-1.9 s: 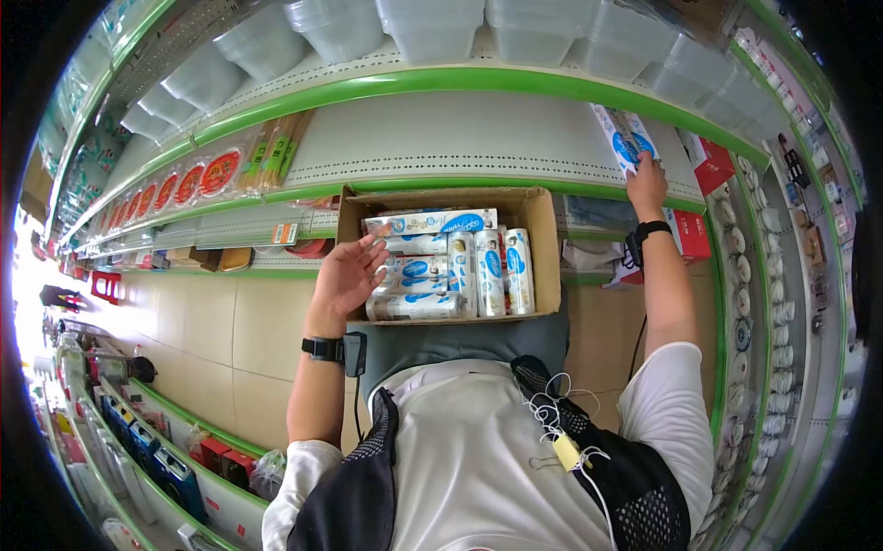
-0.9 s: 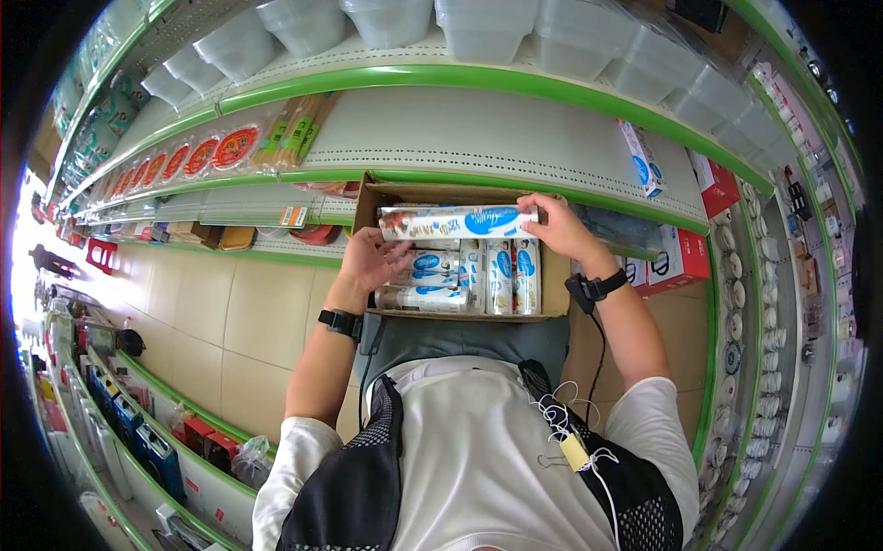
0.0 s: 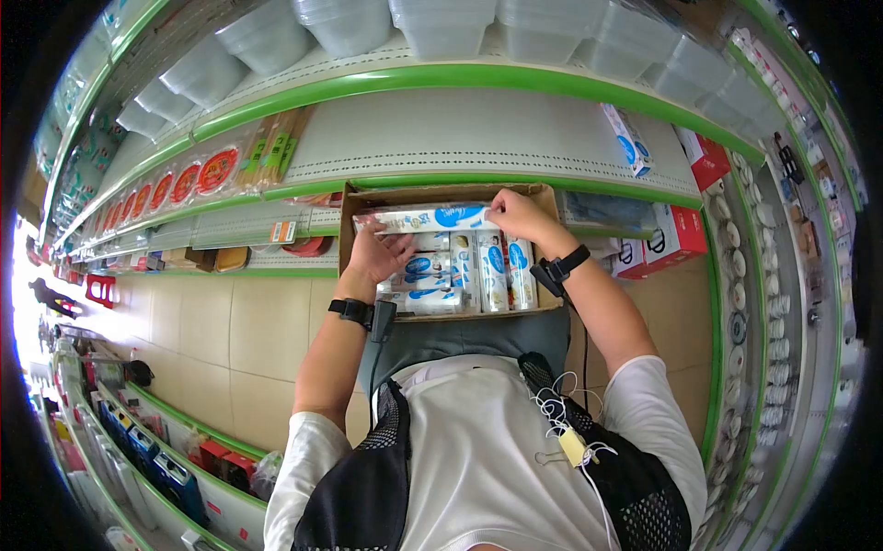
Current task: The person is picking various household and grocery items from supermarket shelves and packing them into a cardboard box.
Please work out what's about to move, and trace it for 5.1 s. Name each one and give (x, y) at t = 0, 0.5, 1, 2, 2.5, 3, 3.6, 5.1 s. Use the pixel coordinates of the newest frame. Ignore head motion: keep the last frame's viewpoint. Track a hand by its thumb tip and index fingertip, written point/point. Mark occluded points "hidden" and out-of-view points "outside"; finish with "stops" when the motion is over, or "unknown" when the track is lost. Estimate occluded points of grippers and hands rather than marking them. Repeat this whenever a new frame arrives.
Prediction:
long white and blue wrap box: (626, 139) (626, 139) (626, 139) (624, 129) (621, 140) (448, 198) (425, 220) (426, 222)
left hand: (383, 222)/(397, 221) (386, 217)/(399, 217) (388, 220)/(399, 220) (396, 235)/(414, 241) (392, 230)/(409, 236) (389, 236)/(405, 241) (388, 237)/(405, 242) (298, 186)/(304, 183)
right hand: (487, 211)/(496, 207) (487, 214)/(493, 207) (487, 216)/(493, 220) (615, 136)/(627, 132) (634, 156)/(644, 154) (523, 205)/(517, 180) (487, 224)/(493, 208) (492, 229)/(493, 218)

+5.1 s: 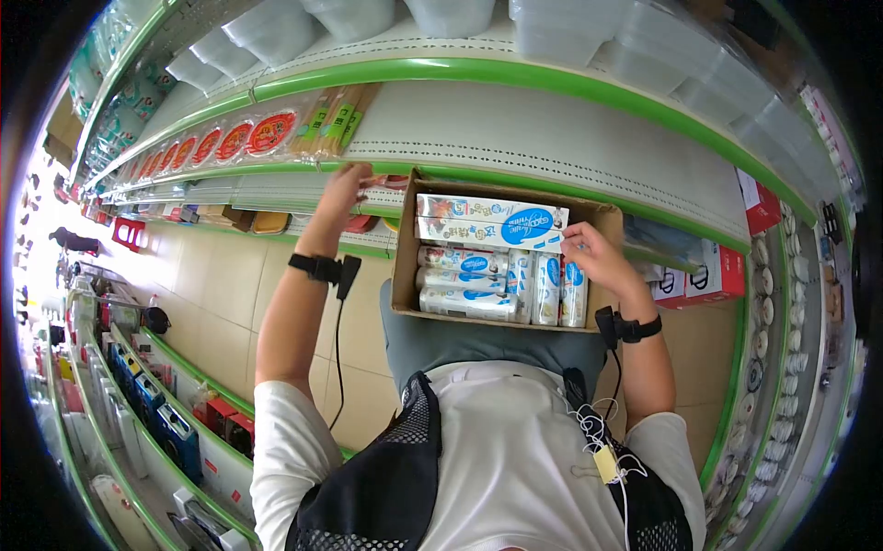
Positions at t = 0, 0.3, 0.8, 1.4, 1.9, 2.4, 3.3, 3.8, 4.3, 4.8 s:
pack of bamboo skewers: (328, 121) (328, 121) (340, 122) (332, 127) (399, 147) (503, 216) (475, 223) (462, 226) (454, 231) (446, 230)
pack of bamboo skewers: hidden hidden hidden hidden hidden hidden (503, 239) (487, 208) (487, 217) (480, 214)
pack of bamboo skewers: hidden hidden hidden hidden (411, 191) (474, 266) (531, 233) (527, 235) (530, 225) (530, 214)
pack of bamboo skewers: hidden hidden hidden hidden (411, 163) (514, 235) (504, 241) (503, 244) (514, 239) (516, 230)
left hand: (366, 164)/(372, 162) (353, 129)/(322, 116) (353, 131)/(316, 108) (339, 113)/(328, 87) (396, 170)/(390, 133) (464, 275)/(478, 225) (494, 258)/(470, 230) (470, 247)/(455, 232) (456, 242)/(447, 236) (444, 252)/(433, 239)
right hand: (563, 245)/(564, 233) (563, 242)/(563, 231) (551, 239)/(552, 217) (560, 243)/(559, 218) (553, 257)/(549, 235) (494, 220)/(481, 221) (532, 223)/(525, 207) (522, 238)/(515, 229) (521, 239)/(518, 219) (527, 239)/(527, 220)

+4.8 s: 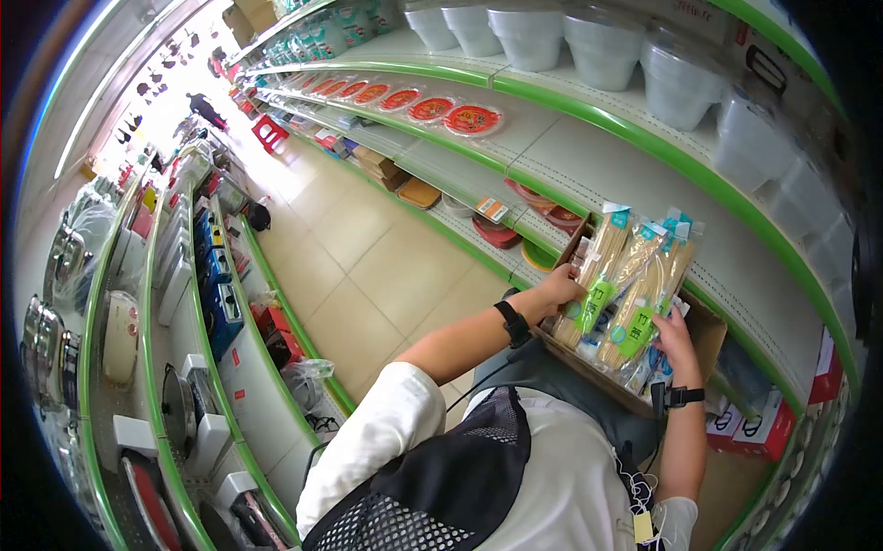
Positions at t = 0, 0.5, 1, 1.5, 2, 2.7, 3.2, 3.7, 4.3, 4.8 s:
pack of bamboo skewers: (596, 275) (603, 261) (653, 293) (763, 351) (813, 360) stops
pack of bamboo skewers: (628, 275) (636, 261) (636, 261) (636, 261) (630, 269) (621, 280) (609, 280) (625, 272) (648, 285) (726, 312)
pack of bamboo skewers: (661, 296) (663, 297) (682, 289) (682, 289) (682, 289) (682, 289) (660, 297) stops
pack of bamboo skewers: (642, 306) (643, 299) (668, 263) (668, 263) (668, 263) (668, 263) (644, 299) stops
left hand: (587, 292)/(582, 278) (597, 273)/(598, 261) (656, 310)/(656, 294) (762, 366)/(761, 356) (802, 362)/(801, 351) (637, 276)/(644, 268) (603, 291)/(594, 271) (629, 283)/(632, 269) (658, 301)/(655, 276) (663, 297)/(669, 288)
right hand: (654, 313)/(659, 299) (659, 318)/(663, 303) (661, 339)/(662, 323) (757, 395)/(760, 379) (809, 381)/(810, 373) (763, 349)/(758, 343) (638, 335)/(650, 339) (640, 326)/(639, 322) (653, 342)/(657, 320) (728, 371)/(729, 353)

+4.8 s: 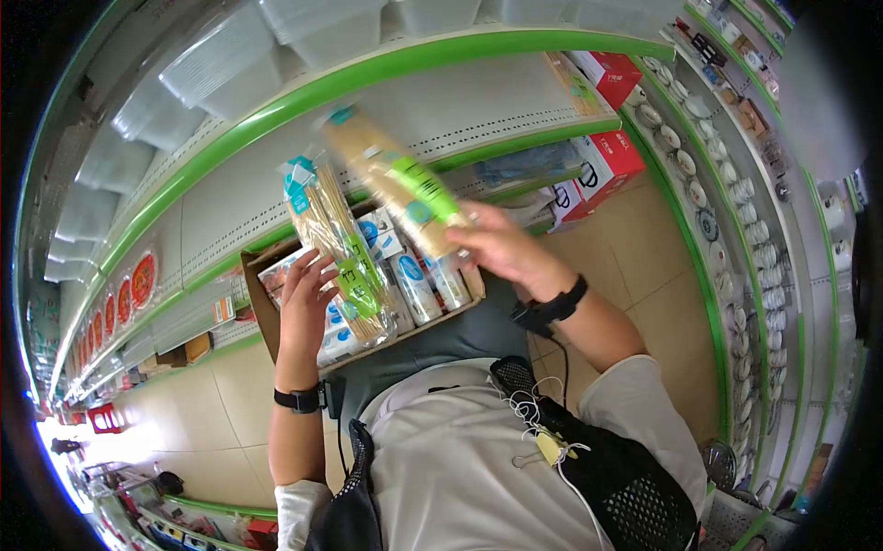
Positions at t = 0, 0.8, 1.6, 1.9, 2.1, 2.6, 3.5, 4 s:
pack of bamboo skewers: (396, 183) (554, 88) stops
pack of bamboo skewers: (348, 248) (348, 248) (348, 248) (348, 248) (349, 248) (347, 253) (546, 92) (541, 87)
pack of bamboo skewers: (335, 258) (335, 258) (335, 258) (337, 258) (333, 262) (322, 284) (324, 279) (325, 275)
left hand: (313, 266)/(319, 245) (302, 275)/(301, 264) (318, 288)/(317, 277) (343, 287)/(338, 276) (340, 291)/(333, 279) (325, 306)/(321, 293) (331, 305)/(329, 288) (330, 303)/(328, 288)
right hand: (451, 227)/(439, 209) (559, 101)/(568, 83) (521, 85)/(519, 70) (382, 261)/(380, 237) (358, 291)/(361, 270) (365, 298)/(358, 269) (555, 106)/(555, 102) (556, 108)/(568, 93)

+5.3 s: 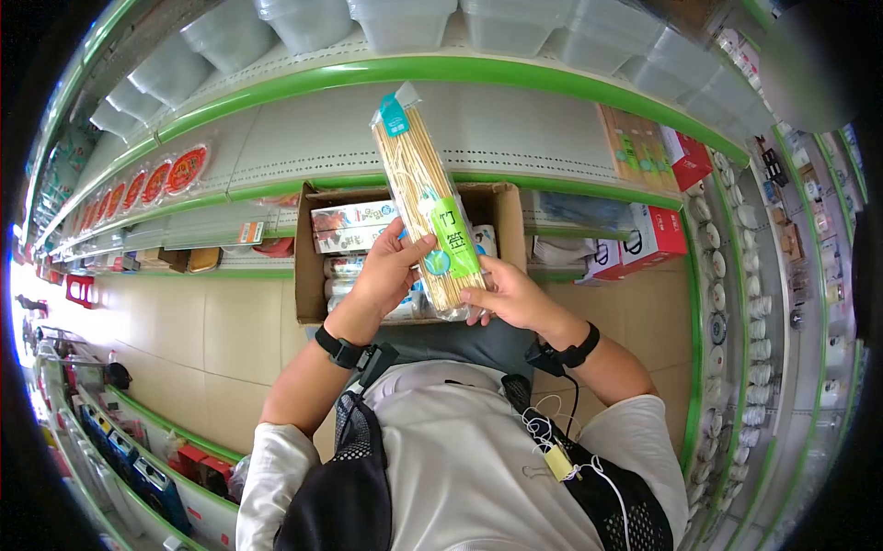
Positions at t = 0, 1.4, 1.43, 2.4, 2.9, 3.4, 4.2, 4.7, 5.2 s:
long white and blue wrap box: (366, 226) (366, 226) (366, 226) (366, 226) (391, 224) (390, 226) (421, 248) (421, 253) (575, 148)
pack of bamboo skewers: (429, 202) (661, 161) (661, 161) (651, 152) stops
left hand: (431, 235)/(430, 211) (350, 242)/(360, 237) (350, 242)/(360, 237) (344, 243)/(351, 242) (336, 251)/(342, 251) (333, 245)/(347, 246) (329, 238)/(347, 239) stops
right hand: (463, 290)/(456, 269) (667, 179)/(677, 174) (667, 178)/(677, 173) (569, 147)/(565, 133) (447, 205)/(445, 208) (441, 215)/(452, 205) (506, 236)/(489, 237) (482, 277)/(485, 245) (607, 193)/(614, 184)

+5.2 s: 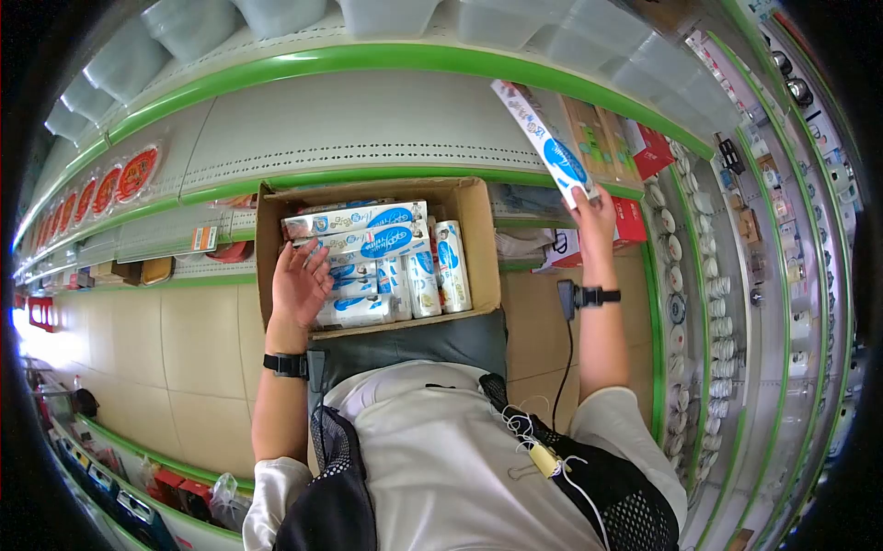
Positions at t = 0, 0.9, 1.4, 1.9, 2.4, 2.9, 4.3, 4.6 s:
long white and blue wrap box: (363, 245) (363, 245) (363, 245) (370, 245) (534, 124) (541, 125) stops
long white and blue wrap box: (544, 142) (563, 131) stops
left hand: (289, 241)/(315, 238) (294, 246)/(312, 246) (298, 252)/(304, 258) (281, 251)/(287, 261) (286, 248)/(293, 257) (290, 250)/(296, 258) (296, 255)/(305, 256) (297, 258)/(307, 254)
right hand: (577, 186)/(583, 177) (567, 153)/(593, 156) (425, 240)/(414, 208) (445, 250)/(440, 228) (545, 158)/(555, 147) (546, 157)/(568, 143) (414, 214)/(407, 191) (421, 220)/(405, 197)

